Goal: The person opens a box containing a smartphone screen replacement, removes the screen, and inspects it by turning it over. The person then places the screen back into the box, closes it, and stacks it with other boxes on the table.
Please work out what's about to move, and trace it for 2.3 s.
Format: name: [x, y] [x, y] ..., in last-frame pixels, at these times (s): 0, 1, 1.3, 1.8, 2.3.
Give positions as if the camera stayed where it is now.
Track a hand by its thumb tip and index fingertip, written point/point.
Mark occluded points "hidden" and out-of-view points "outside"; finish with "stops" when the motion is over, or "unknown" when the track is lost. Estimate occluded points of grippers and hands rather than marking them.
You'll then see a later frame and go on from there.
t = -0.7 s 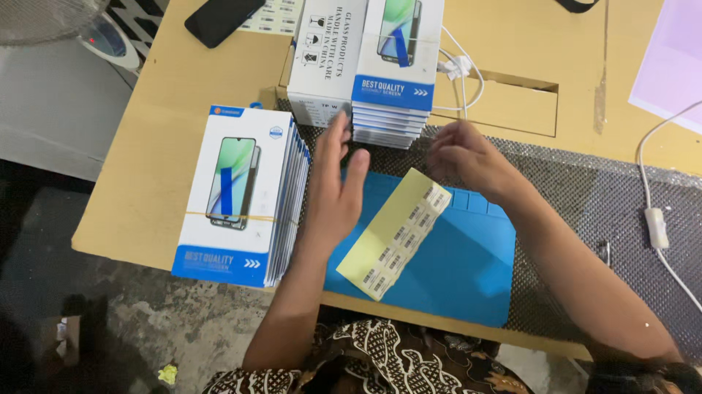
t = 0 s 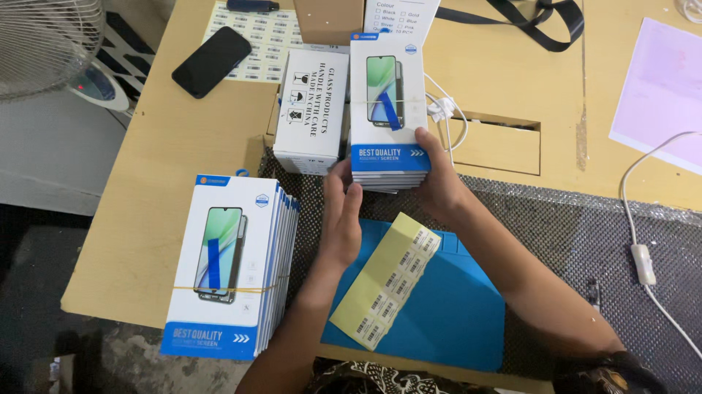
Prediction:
rubber-banded stack of white and blue phone screen boxes: [388, 107] [441, 132] [596, 150] outside [680, 155]
left hand: [356, 186]/[352, 161] [393, 159]/[411, 147] [530, 193]/[493, 146] [679, 209]/[609, 146] [619, 191]/[600, 159]
right hand: [425, 130]/[385, 135] [462, 150]/[424, 170] [607, 168]/[551, 183] outside outside/[662, 178]

